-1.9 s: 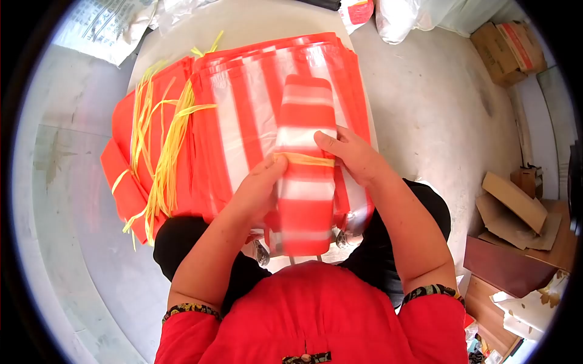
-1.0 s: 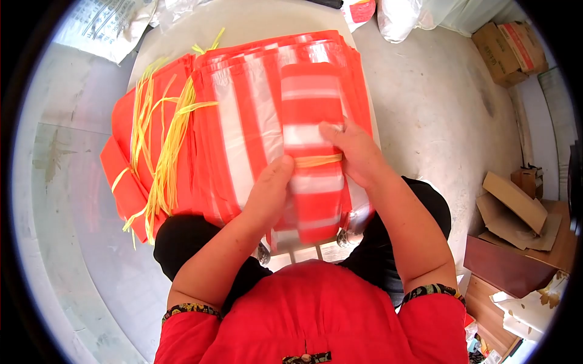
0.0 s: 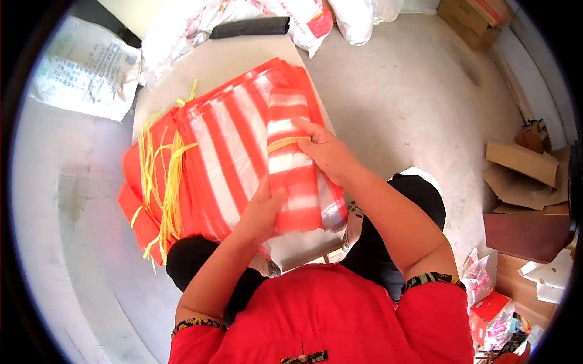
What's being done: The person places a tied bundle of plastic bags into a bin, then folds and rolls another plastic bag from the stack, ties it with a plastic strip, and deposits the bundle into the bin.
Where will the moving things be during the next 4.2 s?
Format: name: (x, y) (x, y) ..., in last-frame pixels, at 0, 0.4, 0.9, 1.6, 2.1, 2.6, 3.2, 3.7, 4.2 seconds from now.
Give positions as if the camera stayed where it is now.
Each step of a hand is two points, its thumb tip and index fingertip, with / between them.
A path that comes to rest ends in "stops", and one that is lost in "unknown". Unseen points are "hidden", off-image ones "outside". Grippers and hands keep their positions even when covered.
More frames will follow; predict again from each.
red-and-white striped bag bundle tied with yellow strip: (291, 150) (368, 127) (505, 185) (419, 231) (424, 229) (423, 226) (423, 226) (423, 226) hidden
left hand: (286, 188)/(286, 171) (264, 190)/(254, 161) unknown
right hand: (297, 140)/(292, 122) (362, 94)/(355, 69) (508, 177)/(516, 148) (414, 230)/(422, 220) (399, 225)/(407, 210) (408, 215)/(417, 202) (396, 254)/(403, 241) (426, 218)/(428, 212) (280, 231)/(266, 206)

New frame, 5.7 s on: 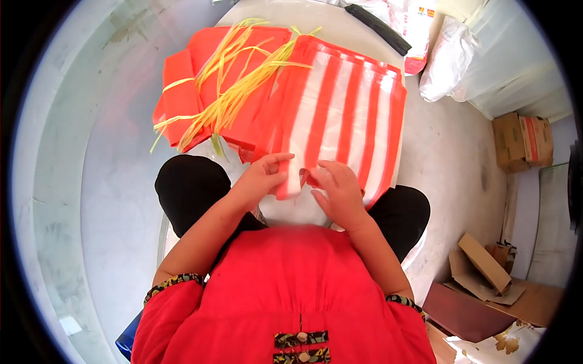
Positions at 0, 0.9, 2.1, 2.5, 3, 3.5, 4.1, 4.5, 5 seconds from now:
red-and-white striped plastic bag: (339, 126) (344, 112) (345, 115) stops
left hand: (285, 176)/(292, 158) (298, 148)/(295, 141) (326, 173)/(336, 166) (326, 174)/(340, 164) (321, 182)/(338, 169) (323, 176)/(340, 165) (325, 177)/(340, 167) (319, 180)/(340, 173) (322, 182)/(336, 178)
right hand: (317, 189)/(314, 170) (346, 159)/(347, 148) (352, 168)/(355, 160) (342, 200)/(346, 185) (336, 207)/(331, 195) (398, 187)/(401, 175) (383, 185)/(396, 167) (375, 210)/(383, 191) (358, 179)/(357, 173)

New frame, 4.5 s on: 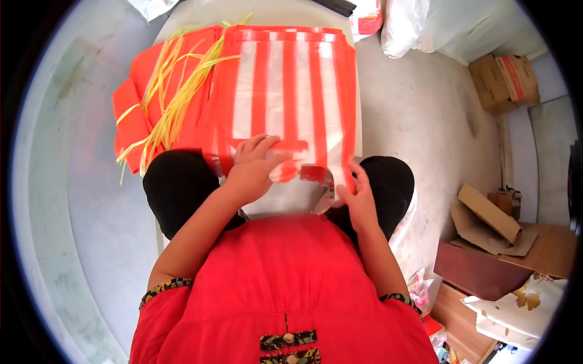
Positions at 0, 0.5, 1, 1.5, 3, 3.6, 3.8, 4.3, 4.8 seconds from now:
red-and-white striped plastic bag: (290, 98) (285, 96) (284, 92) (283, 92) (287, 88) stops
left hand: (268, 169)/(288, 156) (271, 171)/(283, 163) (272, 164)/(278, 154) (274, 163)/(279, 154) (272, 157)/(276, 147) (275, 158)/(285, 142) stops
right hand: (337, 186)/(344, 164) (304, 159)/(304, 152) (294, 141)/(286, 143) (313, 163)/(310, 160) (313, 164)/(310, 145) (321, 155)/(311, 140) (314, 164)/(307, 146) (297, 151)/(297, 136) (295, 143)/(294, 131)

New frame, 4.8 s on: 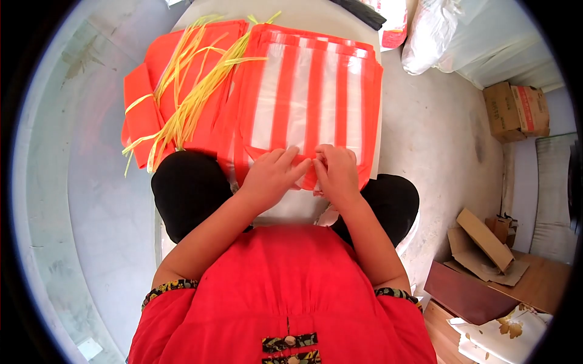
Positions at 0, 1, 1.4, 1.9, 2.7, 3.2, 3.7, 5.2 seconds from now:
left hand: (292, 174)/(306, 159) (292, 175)/(304, 156) (292, 180)/(303, 157) (291, 174)/(305, 158) (293, 173)/(298, 163) (276, 164)/(286, 154) (268, 130)/(266, 116) (264, 124)/(263, 114)
right hand: (316, 162)/(317, 149) (318, 175)/(319, 159) (316, 174)/(317, 164) (314, 166)/(315, 165) (332, 176)/(323, 166) (333, 161)/(327, 156) (337, 127)/(340, 121) (362, 128)/(360, 128)

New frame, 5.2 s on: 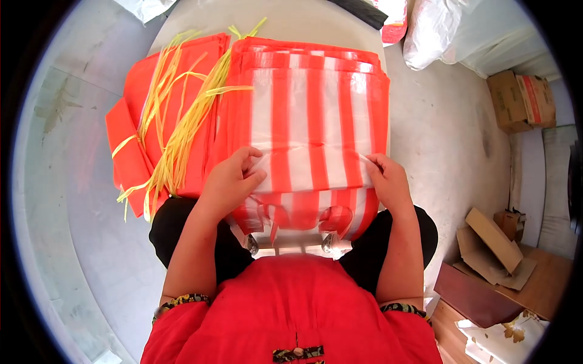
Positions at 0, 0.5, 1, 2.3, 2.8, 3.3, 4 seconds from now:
left hand: (259, 172)/(256, 158) (249, 158)/(245, 151) (260, 165)/(258, 152) (264, 170)/(258, 157) (264, 170)/(255, 150) (266, 170)/(256, 154) (258, 165)/(251, 156)
right hand: (370, 163)/(368, 161) (373, 161)/(370, 156) (374, 162)/(371, 156) (360, 156)/(358, 149) (363, 152)/(362, 146) (327, 155)/(323, 132) (326, 147)/(327, 140)

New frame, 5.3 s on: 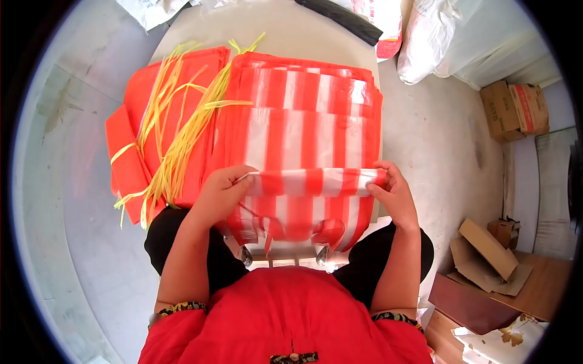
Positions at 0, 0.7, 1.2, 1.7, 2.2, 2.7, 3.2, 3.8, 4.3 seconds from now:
red-and-white striped plastic bag: (310, 157) (315, 159) (312, 160) (311, 159) (311, 157) (308, 179) (301, 171) (314, 179) (314, 170)
left hand: (252, 179)/(259, 177) (251, 173)/(255, 152) (246, 170)/(247, 160) (283, 204)/(294, 172) (253, 183)/(270, 158) (267, 180)/(267, 149) (258, 182)/(271, 159) (266, 197)/(266, 179) (304, 219)/(310, 169)
right hand: (368, 184)/(371, 165) (376, 171)/(370, 165) (369, 173)/(366, 157) (317, 203)/(313, 166) (360, 181)/(352, 155) (344, 179)/(354, 149) (345, 181)/(333, 160) (351, 172)/(351, 166) (319, 192)/(316, 184)

